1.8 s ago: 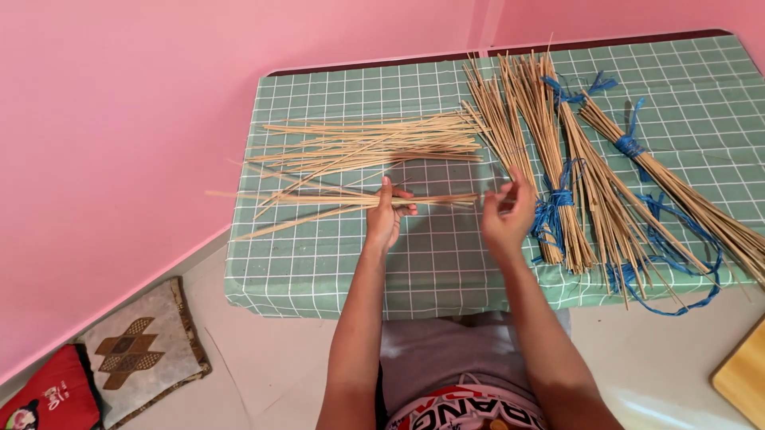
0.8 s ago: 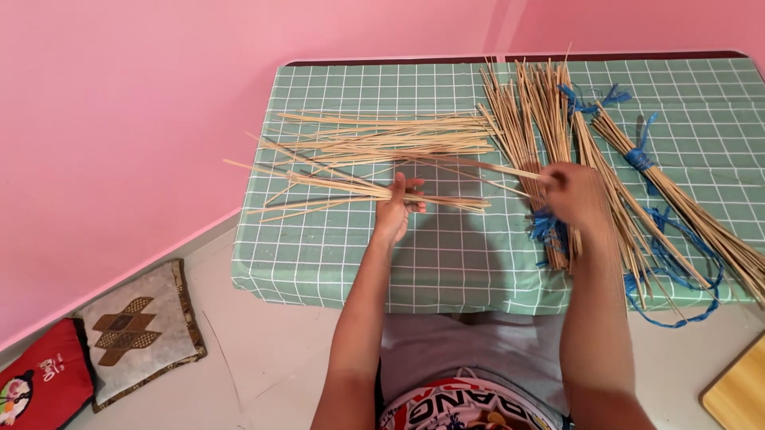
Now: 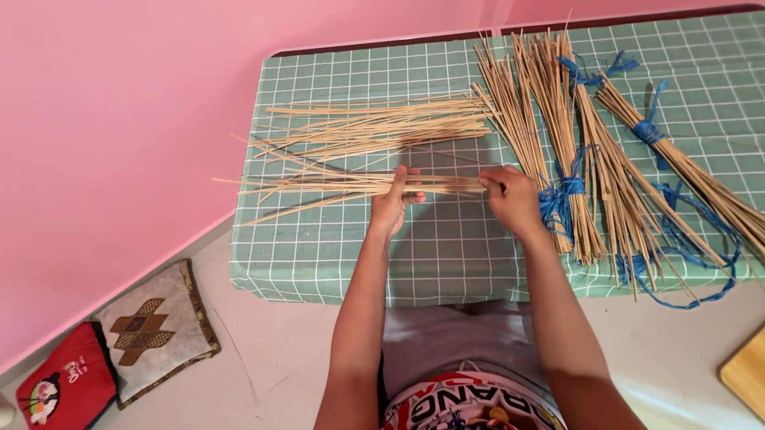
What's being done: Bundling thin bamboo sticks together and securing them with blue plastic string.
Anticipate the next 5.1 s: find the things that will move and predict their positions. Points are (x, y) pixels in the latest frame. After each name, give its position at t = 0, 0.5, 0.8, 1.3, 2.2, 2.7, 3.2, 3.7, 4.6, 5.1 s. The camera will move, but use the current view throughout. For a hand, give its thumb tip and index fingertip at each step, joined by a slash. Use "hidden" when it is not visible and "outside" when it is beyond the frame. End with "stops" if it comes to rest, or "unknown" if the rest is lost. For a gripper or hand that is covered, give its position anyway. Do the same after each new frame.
left hand: (398, 168)/(413, 168) (389, 166)/(406, 171) (390, 166)/(408, 171) (387, 170)/(405, 174) (395, 168)/(405, 178) (397, 170)/(406, 179) (400, 168)/(409, 159) (392, 166)/(404, 166) (380, 165)/(408, 175) (378, 166)/(407, 178)
right hand: (480, 181)/(477, 177) (501, 188)/(558, 164) (503, 195)/(540, 163) (495, 191)/(526, 164) (496, 149)/(496, 149) (466, 157)/(467, 154) (502, 167)/(493, 171) (496, 184)/(539, 151) (484, 184)/(495, 169) (470, 188)/(510, 160)

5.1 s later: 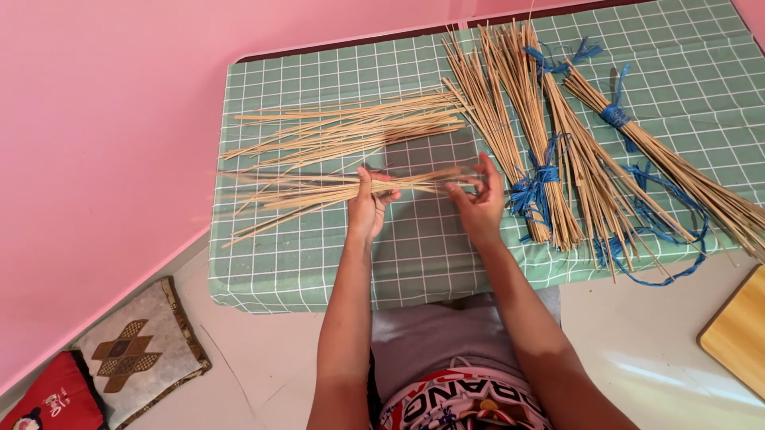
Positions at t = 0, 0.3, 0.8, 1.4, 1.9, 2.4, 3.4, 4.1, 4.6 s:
untied bunch of thin bamboo sticks: (351, 190) (348, 193) (345, 193) (331, 192) (330, 190) (331, 195) (338, 194) stops
right hand: (447, 185)/(483, 153) (449, 186)/(460, 173) (451, 186)/(458, 178) (402, 163)/(403, 162) (403, 169)/(406, 168) (495, 135)/(490, 137) (463, 194)/(485, 163) (444, 193)/(474, 161) (437, 186)/(449, 172)

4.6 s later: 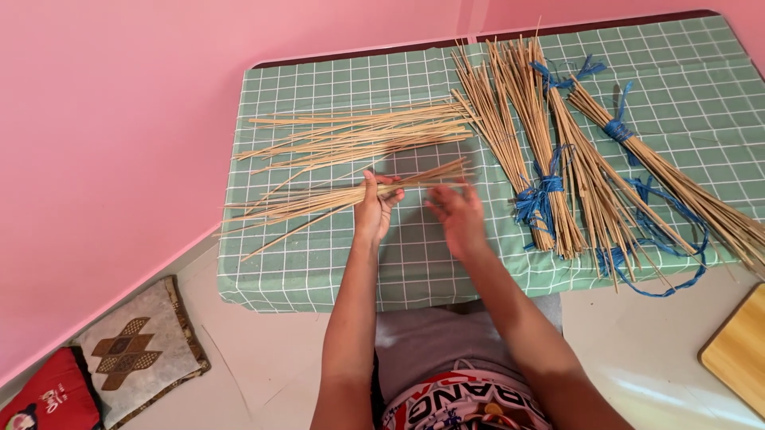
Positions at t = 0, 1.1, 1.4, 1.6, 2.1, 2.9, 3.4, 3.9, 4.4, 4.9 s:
untied bunch of thin bamboo sticks: (349, 196) (374, 200) (379, 198) (379, 198) (366, 197) (362, 197) (355, 200) (354, 201) stops
left hand: (362, 171)/(387, 181) (401, 180)/(416, 185) (395, 179)/(412, 186) (395, 179)/(409, 185) (396, 178)/(411, 187) (392, 176)/(407, 185) (391, 176)/(407, 189) (382, 173)/(409, 194) (370, 174)/(405, 194) (361, 177)/(397, 193)
right hand: (447, 190)/(459, 177) (538, 170)/(482, 184) (536, 168)/(481, 189) (527, 168)/(476, 191) (517, 178)/(473, 191) (507, 174)/(471, 188) (491, 179)/(469, 196) (490, 178)/(468, 197) (488, 176)/(470, 190) (485, 163)/(478, 147)

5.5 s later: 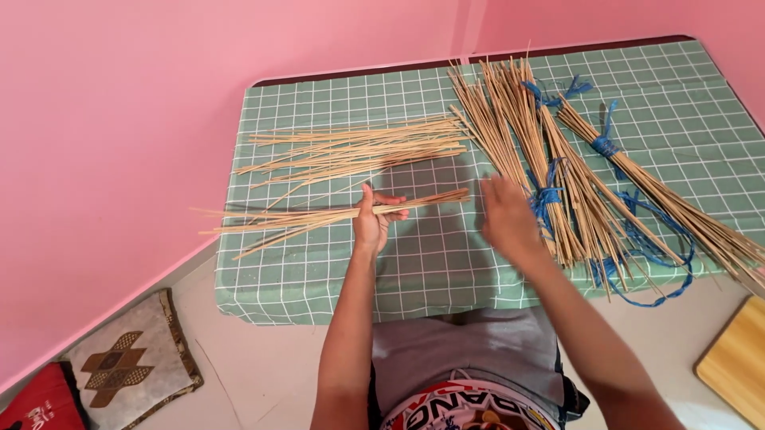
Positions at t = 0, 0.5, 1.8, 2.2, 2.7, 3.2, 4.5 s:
untied bunch of thin bamboo sticks: (344, 214) (330, 213) (322, 207) (318, 204) (316, 198) (313, 201) (300, 225)
green checked tablecloth: (486, 173) (486, 173) (491, 162) (489, 157) (490, 163) (490, 166) (482, 181)
left hand: (360, 186)/(393, 202) (357, 183)/(390, 202) (345, 177)/(380, 195) (337, 177)/(373, 192) (336, 172)/(372, 186) (340, 176)/(373, 196) (314, 204)/(345, 222)
right hand: (492, 217)/(483, 179) (477, 209)/(482, 187) (467, 182)/(466, 158) (468, 171)/(478, 148) (466, 166)/(476, 145) (469, 185)/(478, 158) (647, 151)/(665, 140)

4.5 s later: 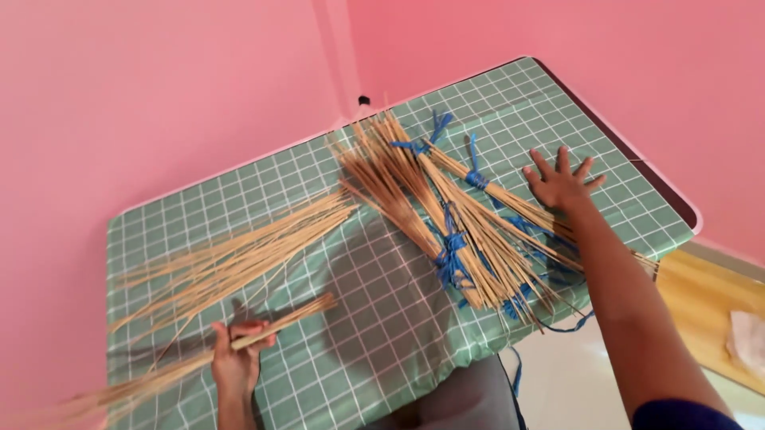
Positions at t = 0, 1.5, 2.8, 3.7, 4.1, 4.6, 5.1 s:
untied bunch of thin bamboo sticks: (197, 361) (210, 368) (170, 376) (187, 363) (179, 370) (215, 347) (221, 346)
green checked tablecloth: (394, 233) (388, 225) (367, 214) (364, 245) (371, 242) stops
left hand: (212, 327)/(255, 333) (234, 333)/(276, 344) (200, 338)/(236, 351) (196, 325)/(242, 330) (198, 327)/(242, 329) (231, 309)/(276, 312) (236, 307)/(281, 309)
right hand: (525, 169)/(537, 152) (338, 193)/(328, 174) (208, 210)/(203, 189) (361, 281)/(354, 264) (381, 294)/(378, 266) (383, 285)/(381, 257) (388, 292)/(385, 263)

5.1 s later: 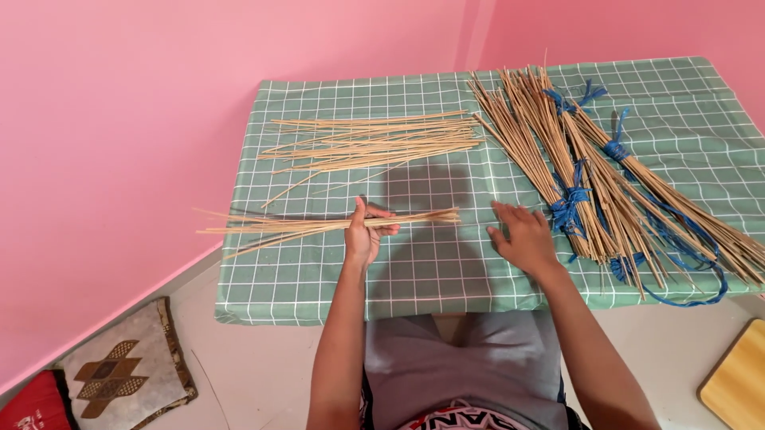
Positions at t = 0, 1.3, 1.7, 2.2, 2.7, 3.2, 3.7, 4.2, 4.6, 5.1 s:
untied bunch of thin bamboo sticks: (332, 225) (335, 221) (334, 222) (332, 222) (336, 218) (349, 214) (362, 221) (386, 218) (372, 222) (378, 220)
left hand: (353, 198)/(386, 214) (355, 196)/(387, 214) (354, 198)/(386, 215) (366, 199)/(385, 191) (370, 199)/(385, 204) (366, 195)/(381, 199) (401, 227)/(398, 208) (406, 234)/(399, 220) (347, 197)/(359, 230) (343, 201)/(353, 229)
right hand: (487, 230)/(492, 205) (440, 164)/(444, 155) (455, 184)/(453, 170) (448, 194)/(444, 185) (414, 219)/(413, 197) (442, 210)/(462, 195) (469, 190)/(461, 200) (506, 192)/(499, 213) (509, 195)/(483, 212) (553, 226)/(486, 207)

